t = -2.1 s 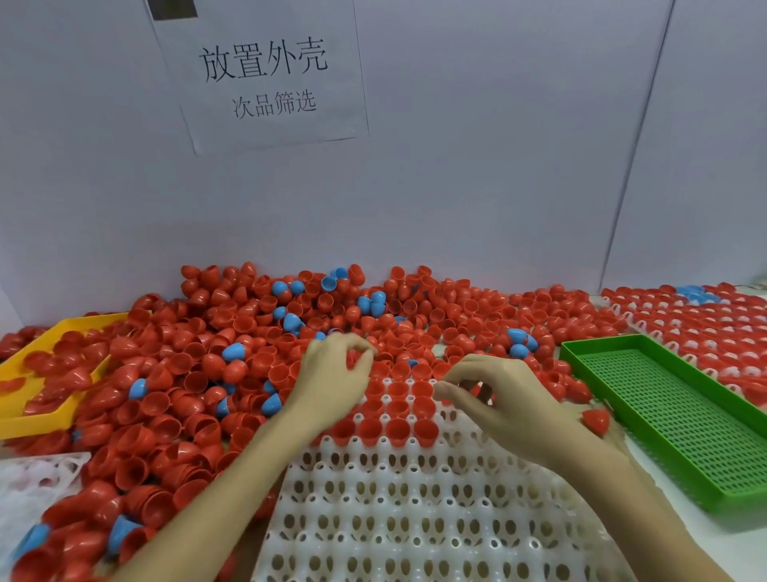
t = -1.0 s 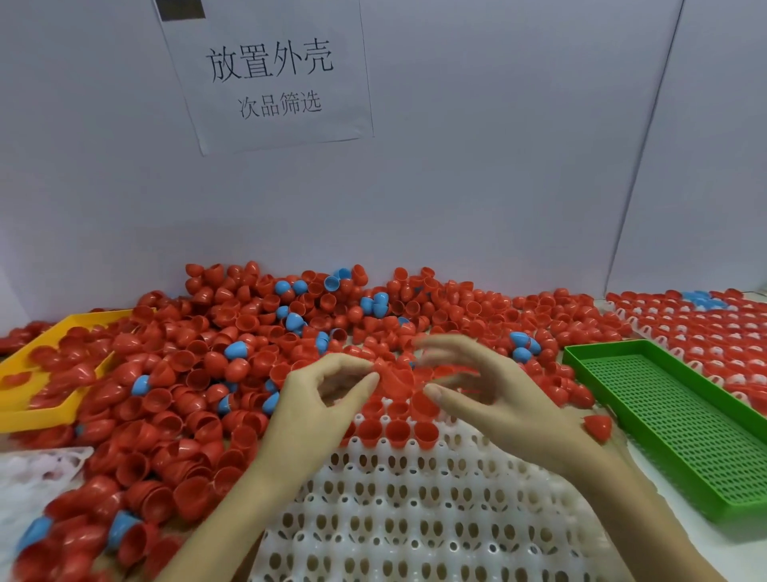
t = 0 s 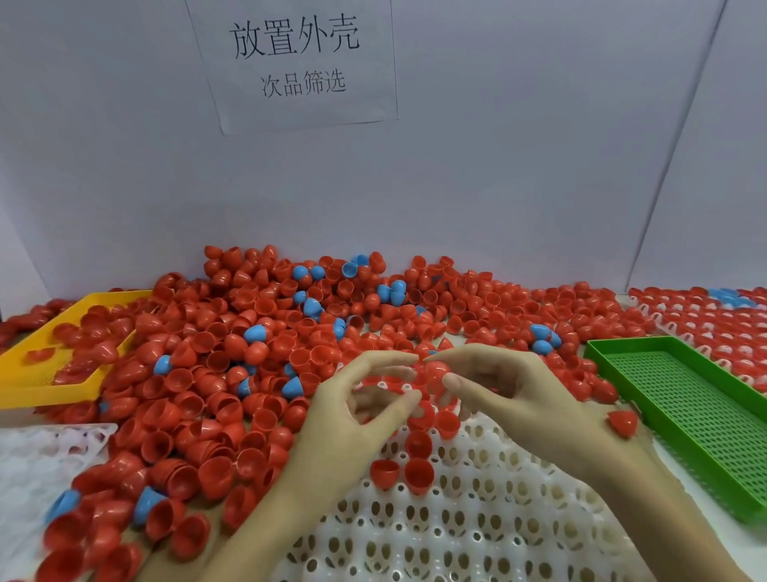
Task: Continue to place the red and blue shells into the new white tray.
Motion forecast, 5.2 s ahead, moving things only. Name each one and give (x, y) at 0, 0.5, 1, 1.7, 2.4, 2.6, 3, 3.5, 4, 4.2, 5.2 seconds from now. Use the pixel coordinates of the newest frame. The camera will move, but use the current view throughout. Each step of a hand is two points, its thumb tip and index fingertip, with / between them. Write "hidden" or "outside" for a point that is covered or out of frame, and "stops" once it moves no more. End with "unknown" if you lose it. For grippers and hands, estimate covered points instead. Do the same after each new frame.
red plastic half shell: (418, 445) (418, 445) (415, 445) (413, 399) (419, 415) (405, 407) (470, 407) (474, 420) stops
red plastic half shell: (385, 473) (385, 473) (385, 473) (385, 473) (385, 473) (385, 473) (385, 473) (378, 469) (366, 424) (380, 420) (447, 403)
red plastic half shell: (419, 475) (419, 475) (419, 475) (419, 475) (419, 475) (419, 475) (419, 475) (416, 475) (396, 414) (416, 396) (416, 405)
left hand: (418, 395)/(419, 360) (279, 357)/(262, 309) (433, 448)/(425, 439) (415, 405)/(413, 391) (409, 391)/(419, 374) (392, 366)/(420, 377) (381, 375)/(397, 392) (423, 467)/(417, 457) (405, 424)/(419, 405) (414, 409)/(419, 387) (394, 368)/(404, 368)
right hand: (445, 380)/(428, 364) (463, 365)/(444, 380) (441, 420)/(407, 404) (472, 400)/(436, 399) (453, 376)/(438, 367) (433, 415)/(407, 401) (470, 400)/(465, 390) (473, 402)/(466, 399) (472, 397)/(465, 396) (445, 401)/(428, 380) (453, 403)/(420, 370)

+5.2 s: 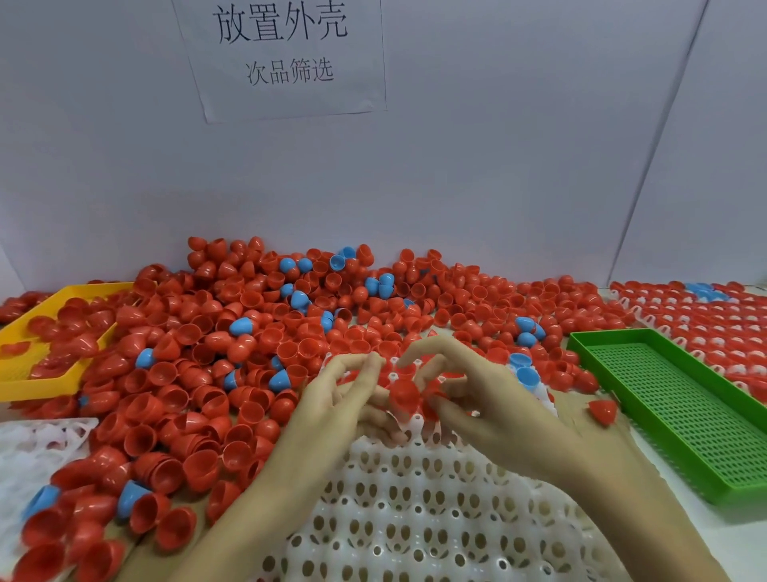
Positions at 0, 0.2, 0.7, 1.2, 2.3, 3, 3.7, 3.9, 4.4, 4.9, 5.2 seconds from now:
red plastic half shell: (434, 394) (468, 368) (473, 375) hidden (484, 388) stops
red plastic half shell: (404, 396) (473, 377) (492, 388) (485, 404) stops
red plastic half shell: hidden hidden hidden hidden (355, 335) (403, 352) (438, 383) (442, 391) (493, 370) (519, 405) (518, 412)
red plastic half shell: hidden hidden hidden hidden hidden hidden (408, 369) (411, 368) (487, 363) (509, 388) (509, 388)
left hand: (382, 360)/(392, 360) (439, 424)/(433, 395) (481, 516)/(488, 488) (481, 516)/(490, 492) (344, 336)/(357, 334) (398, 350)/(402, 346) (415, 384)/(403, 360) (418, 390)/(403, 347) (433, 404)/(432, 378) (465, 466)/(453, 464) (465, 462)/(456, 463)
right hand: (440, 394)/(407, 362) (470, 365)/(453, 342) (485, 373)/(474, 375) (473, 389)/(471, 388) (480, 352)/(475, 359) (444, 366)/(430, 325) (450, 354)/(427, 351) (444, 378)/(423, 340) (482, 371)/(474, 360) (509, 395)/(504, 391) (505, 395)/(505, 391)

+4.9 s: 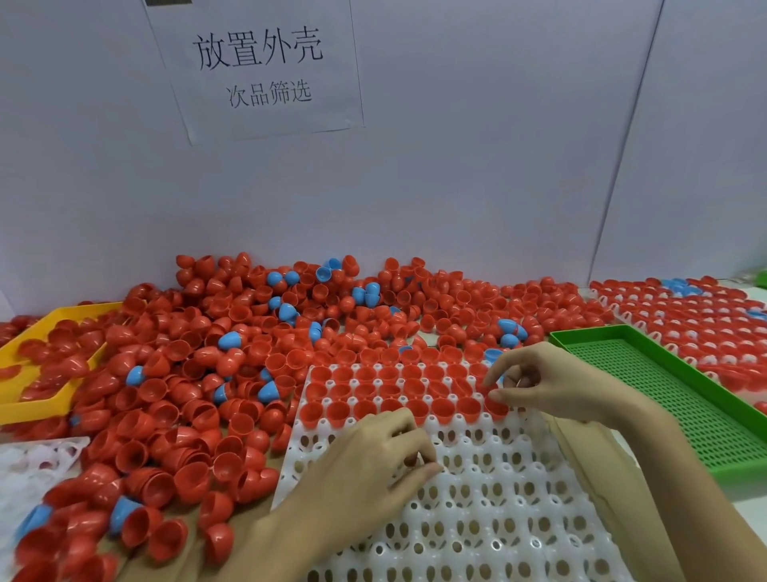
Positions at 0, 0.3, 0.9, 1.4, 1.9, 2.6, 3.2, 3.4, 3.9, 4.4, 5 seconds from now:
red plastic half shell: hidden hidden hidden hidden (390, 371) (362, 385) (361, 420) (358, 420) (509, 378) (521, 405) (525, 410)
red plastic half shell: hidden hidden hidden hidden (394, 402) (392, 391) (385, 430) (384, 434) (536, 378) (514, 387) (514, 387)
left hand: (444, 463)/(434, 462) (443, 459)/(436, 461) (323, 309)/(322, 298) (347, 312)/(346, 299) (387, 377)/(390, 357) (352, 365)/(382, 376) (378, 393)/(398, 416) (381, 398)/(399, 428) (384, 395)/(416, 440) (400, 405)/(420, 460) (298, 322)/(303, 303)
right hand: (489, 394)/(484, 391) (485, 394)/(485, 391) (455, 361)/(453, 368) (457, 365)/(452, 372) (418, 381)/(406, 351) (428, 371)/(415, 370) (397, 420)/(378, 406) (396, 427)/(377, 410) (509, 370)/(510, 362) (506, 397)/(504, 392) (484, 354)/(487, 361)

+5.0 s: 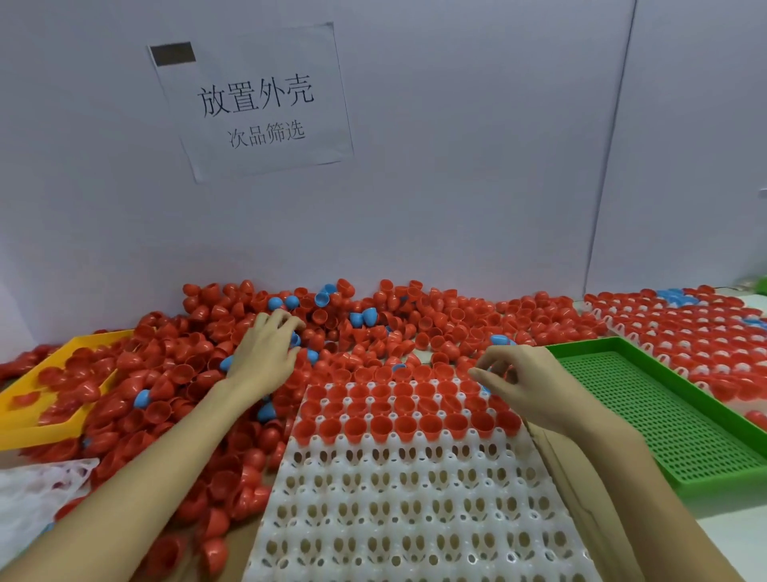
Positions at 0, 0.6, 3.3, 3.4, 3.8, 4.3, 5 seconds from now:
left hand: (296, 344)/(300, 325) (320, 331)/(317, 324) unknown
right hand: (469, 371)/(474, 377) (456, 376)/(458, 380) (405, 379)/(393, 387) (428, 363)/(413, 373) (468, 356)/(454, 360) (463, 364)/(452, 365) (440, 364)/(425, 373)

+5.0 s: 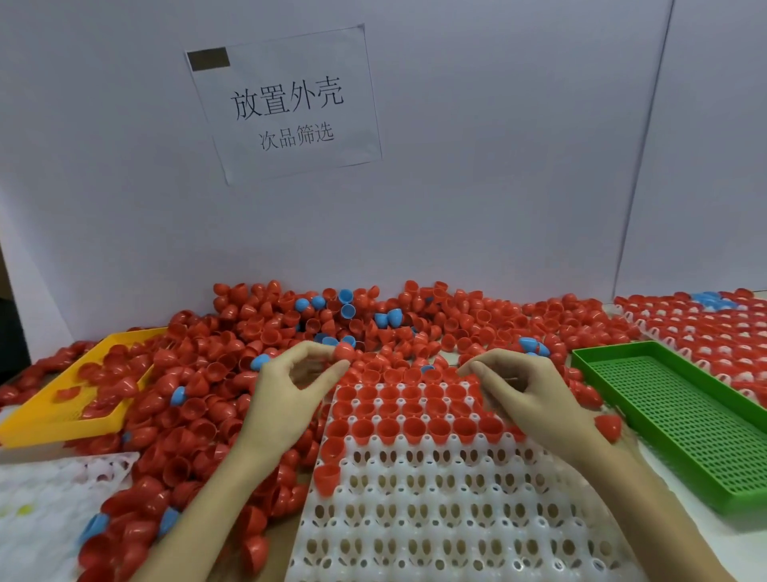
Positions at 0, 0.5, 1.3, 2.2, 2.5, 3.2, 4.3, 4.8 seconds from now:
red plastic half shell: (344, 354) hidden hidden (408, 403) (381, 405) (360, 451) stops
red plastic half shell: hidden hidden (376, 328) (424, 427) (392, 436) (357, 478) stops
left hand: (347, 369)/(345, 358) (329, 322)/(327, 312) (386, 334)/(384, 319) (402, 417)/(398, 390) (374, 410)/(377, 389) (345, 467)/(330, 463) (324, 365)/(341, 355) (329, 360)/(327, 332)
right hand: (476, 367)/(461, 375) (475, 375)/(466, 382) (481, 371)/(471, 378) (440, 408)/(427, 412) (397, 420)/(390, 416) (420, 391)/(417, 403) (477, 375)/(471, 389) (478, 373)/(470, 385)

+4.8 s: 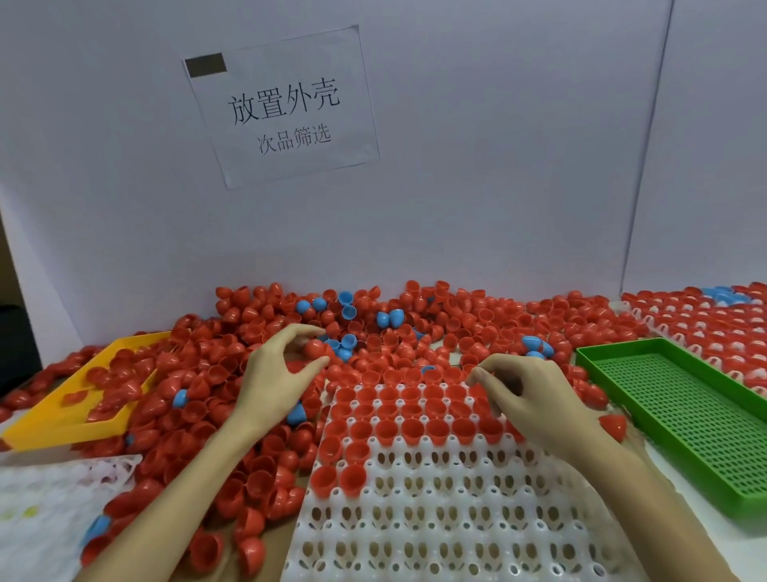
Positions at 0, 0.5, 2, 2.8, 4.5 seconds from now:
red plastic half shell: (315, 350) hidden (388, 443) (397, 437) (371, 478)
red plastic half shell: hidden hidden (370, 415) (298, 393) (373, 453)
left hand: (327, 360)/(324, 333) (301, 339)/(305, 322) (386, 426)/(379, 386) (326, 387)/(315, 375) (384, 419)/(384, 411)
right hand: (476, 372)/(468, 385) (472, 378)/(466, 390) (433, 421)/(413, 383) (420, 435)/(428, 433) (419, 421)/(415, 422)

